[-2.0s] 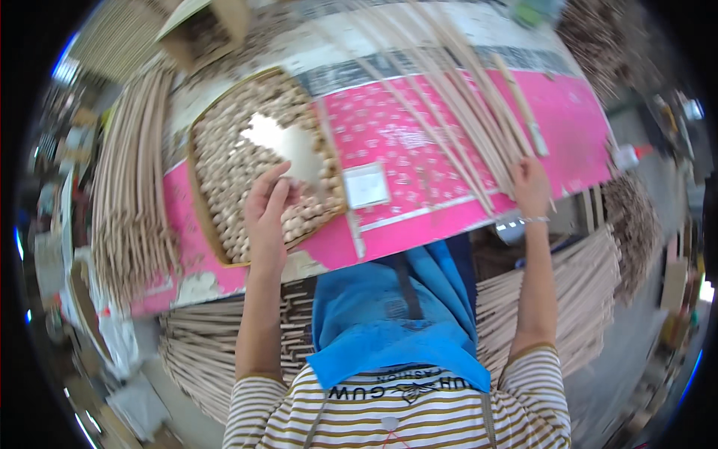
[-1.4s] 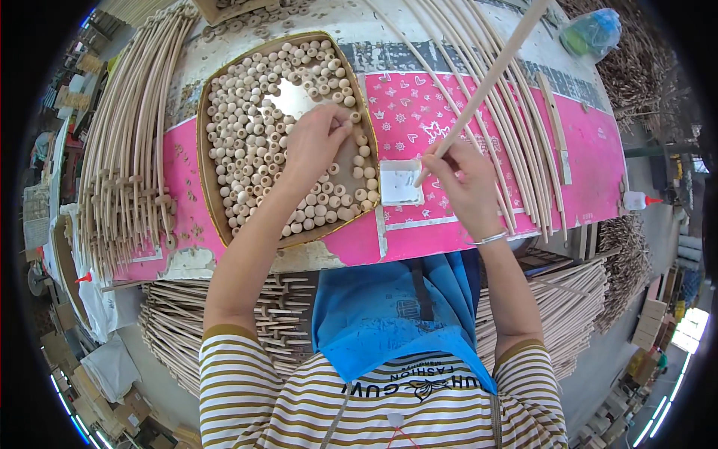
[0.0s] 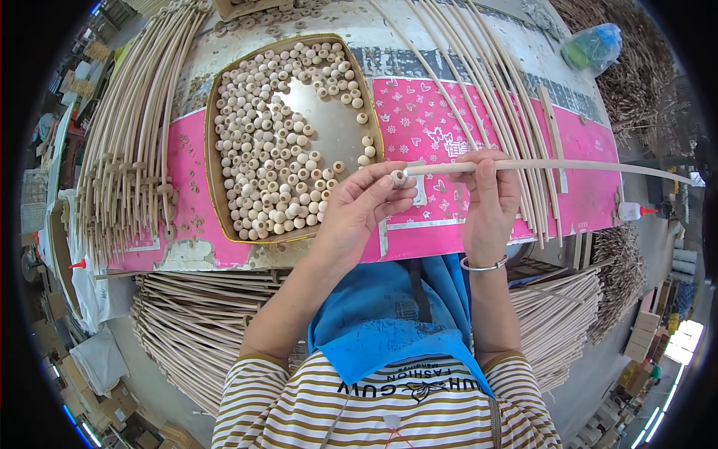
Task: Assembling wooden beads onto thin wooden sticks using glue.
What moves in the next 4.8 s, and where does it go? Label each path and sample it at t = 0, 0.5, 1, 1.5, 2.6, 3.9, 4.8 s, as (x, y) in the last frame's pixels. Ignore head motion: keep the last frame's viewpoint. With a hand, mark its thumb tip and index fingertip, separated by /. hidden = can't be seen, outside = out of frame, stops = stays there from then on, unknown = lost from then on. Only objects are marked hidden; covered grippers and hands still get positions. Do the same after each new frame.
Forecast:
thin wooden stick: (550, 164) (549, 190) (547, 211) (486, 214) hidden hidden hidden
round wooden bead: (398, 177) (400, 182) (401, 182) (346, 146) hidden hidden hidden
thin wooden stick: hidden hidden hidden hidden hidden (555, 114) (532, 119)
round wooden bead: hidden hidden hidden hidden hidden (357, 114) (359, 171)
left hand: (388, 176)/(402, 167) (389, 181)/(403, 171) (397, 181)/(404, 166) (370, 153)/(364, 126) (392, 158)/(400, 140) (358, 121)/(353, 116) (362, 182)/(362, 169)
right hand: (491, 159)/(473, 158) (481, 179)/(468, 175) (473, 194)/(465, 187) (516, 249)/(531, 232) (568, 322)/(578, 320) (508, 166)/(505, 161) (427, 172)/(430, 170)

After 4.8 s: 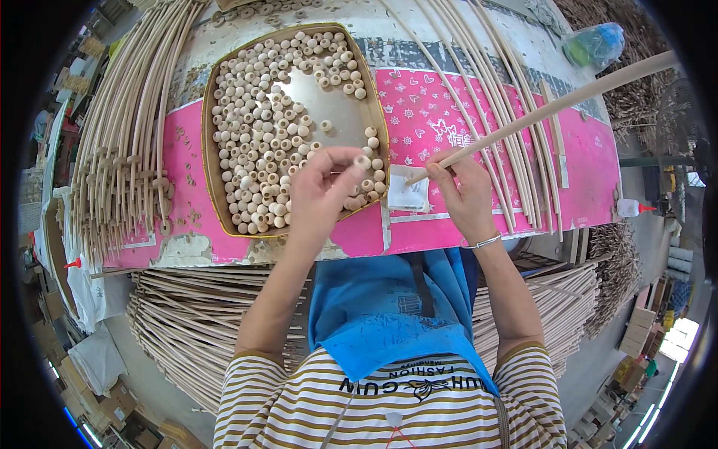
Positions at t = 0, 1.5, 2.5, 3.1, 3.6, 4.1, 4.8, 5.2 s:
thin wooden stick: (538, 113) (556, 188) (560, 226) (501, 228) (470, 232) (598, 266) hidden hidden
round wooden bead: (362, 163) (422, 196) (425, 203) (400, 151) (376, 126) hidden hidden hidden
left hand: (366, 173)/(366, 161) (421, 204)/(421, 188) (418, 203)/(425, 188) (422, 163)/(419, 133) (369, 113)/(395, 110) (448, 159)/(450, 124) (415, 202)/(425, 184) (318, 111)/(321, 96)
right hand: (432, 164)/(434, 162) (515, 183)/(497, 182) (505, 216)/(494, 208) (522, 260)/(535, 242) (501, 281)/(502, 271) (543, 311)/(540, 302) (516, 199)/(520, 193) (514, 179)/(514, 179)

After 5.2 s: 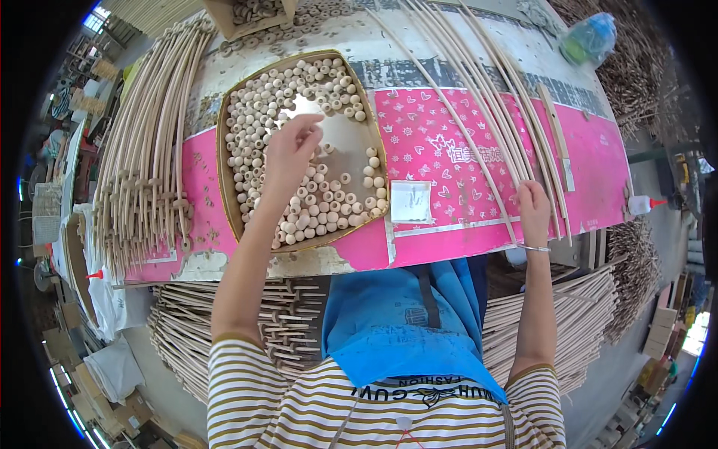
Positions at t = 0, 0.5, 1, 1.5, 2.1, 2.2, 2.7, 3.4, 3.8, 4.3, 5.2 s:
thin wooden stick: hidden (527, 117) (504, 108) (553, 147) (554, 174) (553, 175) (552, 188) (559, 234) (544, 241) (465, 226) hidden
round wooden bead: hidden (354, 114) (403, 231) (403, 226) (418, 189) (418, 191) (417, 194) (414, 201) (423, 178) (367, 143) hidden
left hand: (320, 134)/(322, 120) (354, 122)/(354, 114) (404, 238)/(407, 227) (401, 230)/(408, 212) (412, 193)/(420, 175) (411, 194)/(420, 176) (412, 198)/(419, 177) (407, 201)/(418, 189) (432, 191)/(430, 161) (382, 148)/(379, 121) (389, 153)/(380, 113)
right hand: (517, 184)/(518, 185) (438, 174)/(438, 173) (411, 184)/(413, 181) (477, 166)/(469, 165) (507, 172)/(488, 172) (503, 173)/(485, 174) (496, 183)/(478, 181) (480, 216)/(473, 209) (488, 206)/(478, 198) (517, 285)/(521, 271) (561, 312)/(557, 304)

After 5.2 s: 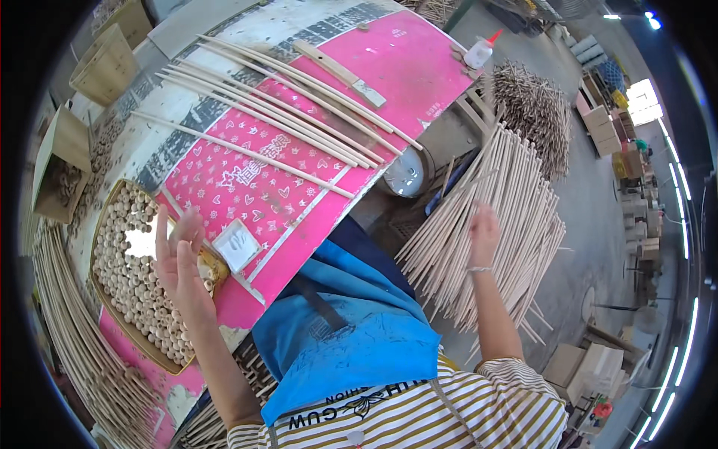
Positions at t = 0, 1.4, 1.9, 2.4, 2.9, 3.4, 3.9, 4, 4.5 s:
thin wooden stick: hidden (216, 195) (203, 217) (266, 122) (267, 116) (240, 110) (279, 129) (282, 141) (302, 161)
round wooden bead: hidden hidden hidden hidden (221, 262) (259, 269) (228, 259) (230, 257) (234, 261)
left hand: (181, 238)/(163, 208) (278, 314)/(182, 250) (272, 321)/(182, 261) (186, 237)/(179, 224) (222, 269)/(217, 262) (262, 275)/(257, 267) (226, 267)/(224, 252) (228, 266)/(226, 250) (232, 269)/(231, 252)
right hand: (481, 212)/(471, 207) (220, 216)/(224, 234) (217, 256)/(227, 269) (237, 202)/(238, 199) (230, 219)/(232, 216) (236, 220)/(238, 218) (251, 187)/(245, 197) (251, 195)/(244, 205) (256, 217)/(248, 221)

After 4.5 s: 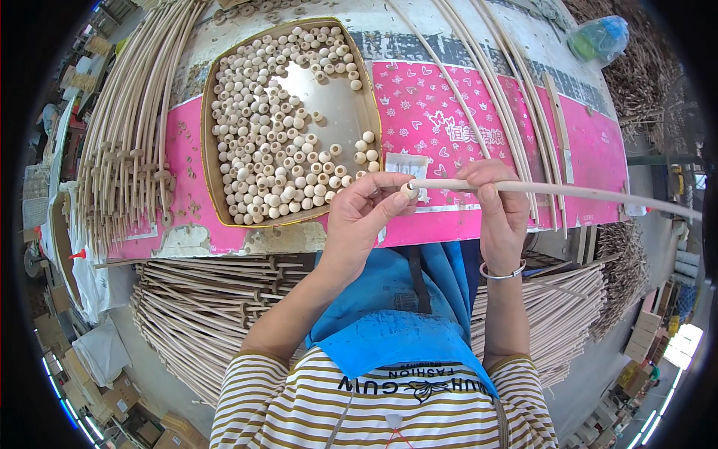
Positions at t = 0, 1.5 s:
thin wooden stick: (555, 189) (468, 226)
round wooden bead: (409, 190) (326, 97)
left hand: (404, 195)/(410, 180) (322, 93)/(338, 79)
right hand: (486, 185)/(470, 178) (509, 289)/(512, 278)

